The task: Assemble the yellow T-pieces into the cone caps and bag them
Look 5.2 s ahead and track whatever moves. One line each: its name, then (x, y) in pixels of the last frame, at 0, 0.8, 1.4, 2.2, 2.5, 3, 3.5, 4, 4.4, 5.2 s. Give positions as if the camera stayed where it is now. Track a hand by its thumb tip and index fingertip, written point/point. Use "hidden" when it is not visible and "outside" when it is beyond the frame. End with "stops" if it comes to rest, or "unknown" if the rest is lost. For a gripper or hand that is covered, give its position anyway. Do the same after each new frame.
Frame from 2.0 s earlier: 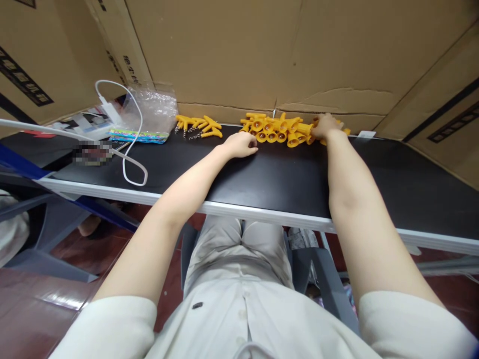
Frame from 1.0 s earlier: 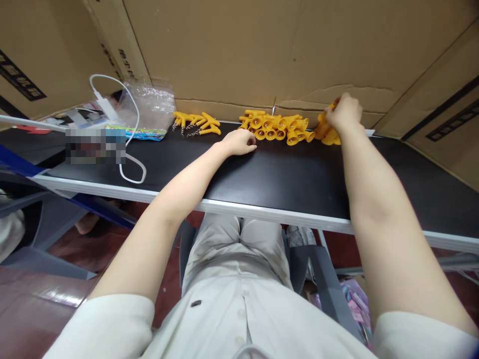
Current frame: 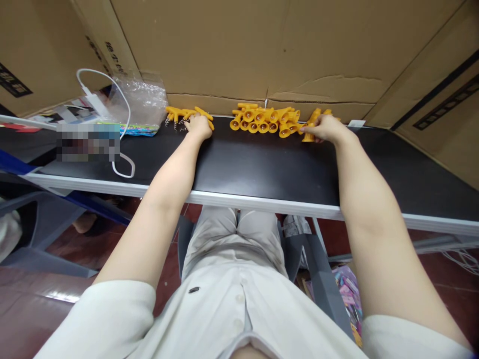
yellow T-handle corkscrew piece: (209, 124) (217, 104) (234, 106) (236, 109) (245, 122) (249, 121) (245, 126) stops
yellow cone cap: (309, 136) (307, 137) (287, 125) (267, 132) (267, 131) (269, 125) (263, 127) stops
left hand: (218, 130)/(209, 122) (220, 112)/(218, 107) (234, 103)/(234, 109) (236, 106)/(238, 109) (248, 115)/(247, 113) (245, 129)/(253, 106) (234, 133)/(242, 122) (237, 133)/(246, 121) (237, 133)/(244, 123) (240, 131)/(245, 121)
right hand: (300, 132)/(310, 132) (300, 133)/(309, 137) (282, 138)/(285, 126) (261, 140)/(263, 135) (262, 138)/(265, 134) (262, 132)/(262, 125) (258, 134)/(267, 123) (260, 115)/(264, 130) (259, 126)/(268, 130) (257, 118)/(268, 131)

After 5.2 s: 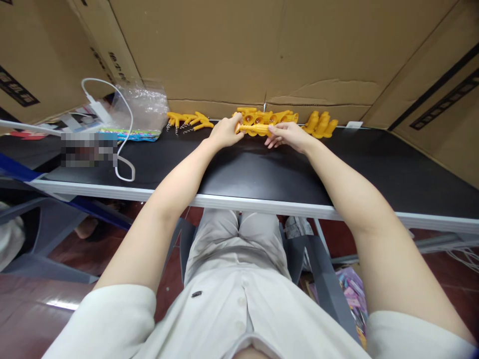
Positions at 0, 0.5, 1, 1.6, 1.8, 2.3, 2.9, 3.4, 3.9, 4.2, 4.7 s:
yellow T-handle corkscrew piece: (244, 128) (244, 127) (243, 127) (243, 128) (243, 128) (244, 129) (244, 128) (245, 120) (293, 91) (292, 97) (285, 87)
yellow cone cap: (261, 130) (263, 129) (263, 129) (261, 129) (261, 130) (262, 130) (263, 128) (269, 116) (307, 101) (306, 106) (297, 95)
left hand: (240, 135)/(245, 125) (241, 134)/(245, 124) (240, 134)/(243, 124) (238, 134)/(243, 125) (238, 134)/(243, 125) (238, 135)/(242, 126) (239, 135)/(244, 125) (244, 132)/(249, 106) (241, 138)/(243, 138) (240, 139)/(243, 140) (241, 140)/(243, 142)
right hand: (257, 122)/(267, 134) (260, 115)/(265, 136) (260, 117)/(264, 136) (258, 125)/(268, 132) (259, 123)/(269, 133) (260, 119)/(268, 132) (261, 115)/(267, 127) (272, 102)/(269, 114) (306, 101)/(314, 98) (280, 104)/(286, 104) (289, 104)/(293, 90)

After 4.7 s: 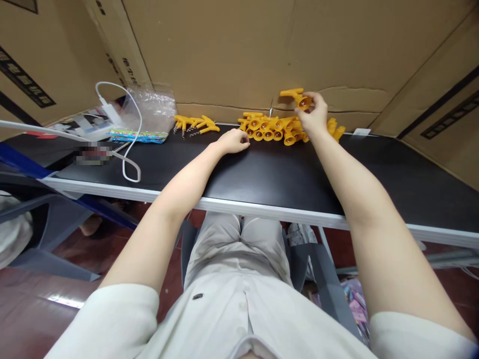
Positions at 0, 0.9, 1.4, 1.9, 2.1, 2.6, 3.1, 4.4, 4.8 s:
yellow T-handle corkscrew piece: (292, 94) (263, 104) (263, 110) stops
yellow cone cap: (304, 102) (268, 114) stops
yellow T-handle corkscrew piece: (210, 126) (210, 126) (210, 126) (210, 126) (210, 126) (210, 126) (210, 126) (216, 132) (218, 135)
left hand: (246, 144)/(248, 146) (247, 145)/(248, 146) (247, 145)/(248, 147) (246, 146)/(248, 147) (246, 146)/(248, 147) (246, 146)/(247, 147) (246, 147)/(248, 147) (215, 137)/(217, 133) (213, 135)/(217, 133)
right hand: (295, 110)/(299, 97) (257, 118)/(257, 108) (284, 113)/(287, 100) (317, 134)/(321, 127) (320, 131)/(315, 127) (321, 131)/(319, 128) (326, 134)/(324, 129) (310, 136)/(322, 129) (311, 136)/(324, 131)

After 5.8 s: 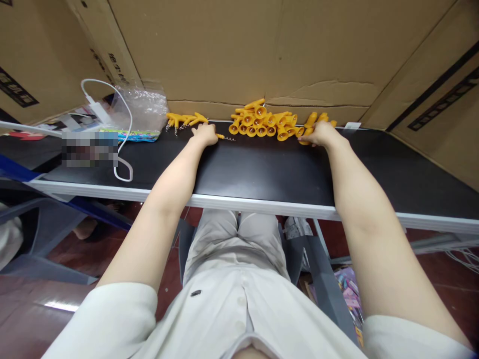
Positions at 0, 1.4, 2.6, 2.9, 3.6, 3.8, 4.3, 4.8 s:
yellow T-handle corkscrew piece: (216, 136) (232, 132) (239, 128) stops
yellow cone cap: (306, 139) (274, 136) (260, 129) stops
left hand: (214, 139)/(215, 132) (232, 139)/(235, 133) (234, 135)/(239, 127) (236, 135)/(240, 128) (237, 133)/(242, 124) stops
right hand: (297, 137)/(306, 138) (272, 143)/(273, 139) (258, 118)/(264, 135) (257, 120)/(264, 134) (264, 110)/(259, 132) (259, 128)/(263, 127) (260, 136)/(266, 126) (259, 136)/(266, 127)

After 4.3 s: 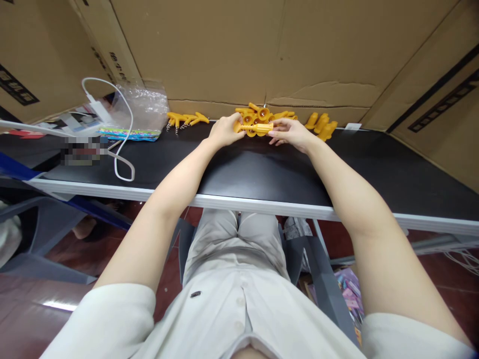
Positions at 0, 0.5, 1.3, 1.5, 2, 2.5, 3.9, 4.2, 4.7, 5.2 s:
yellow T-handle corkscrew piece: (242, 128) (242, 128) (242, 128) (242, 127) (272, 75) (268, 98) (270, 108) stops
yellow cone cap: (263, 129) (263, 129) (263, 129) (263, 128) (293, 88) (277, 105) (278, 113) stops
left hand: (241, 135)/(243, 124) (242, 135)/(242, 125) (240, 135)/(244, 124) (240, 135)/(243, 124) (234, 132)/(236, 122) (234, 135)/(236, 136) (220, 130)/(222, 126) (198, 132)/(184, 123) (201, 133)/(193, 125) (194, 133)/(193, 124)
right hand: (261, 136)/(268, 127) (260, 136)/(268, 128) (261, 133)/(269, 128) (262, 133)/(269, 129) (281, 91)/(288, 83) (278, 108)/(267, 104) (304, 139)/(307, 136) stops

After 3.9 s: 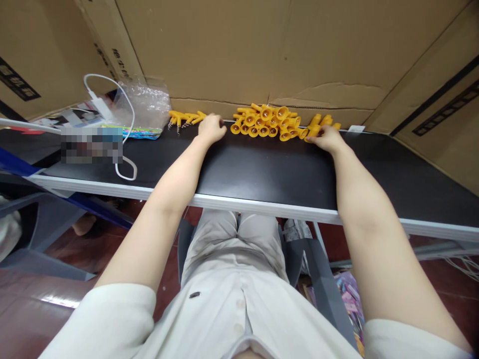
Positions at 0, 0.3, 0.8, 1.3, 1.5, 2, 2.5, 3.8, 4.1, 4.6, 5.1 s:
yellow T-handle corkscrew piece: (180, 118) (180, 118) (180, 119) (179, 119) (177, 119) (191, 131) (214, 132) (226, 118) (238, 127) (246, 129) (244, 130)
yellow cone cap: (312, 134) (313, 134) (312, 133) (312, 133) (312, 132) (312, 132) (313, 132) (288, 137) (271, 135) (269, 131) (269, 130)
left hand: (222, 130)/(223, 126) (200, 132)/(186, 122) (202, 132)/(194, 124) (195, 132)/(195, 123) (192, 128)/(191, 121) (210, 116)/(211, 107) (226, 124)/(228, 117) (224, 128)/(230, 116) (231, 133)/(239, 124) (242, 133)/(246, 127) (240, 135)/(244, 130)
right hand: (306, 140)/(310, 137) (307, 140)/(308, 137) (306, 140)/(310, 136) (306, 140)/(309, 136) (305, 140)/(308, 135) (305, 139)/(308, 135) (306, 141)/(310, 136) (287, 145)/(286, 139) (270, 144)/(268, 136) (264, 139)/(265, 132) (263, 138)/(263, 130)

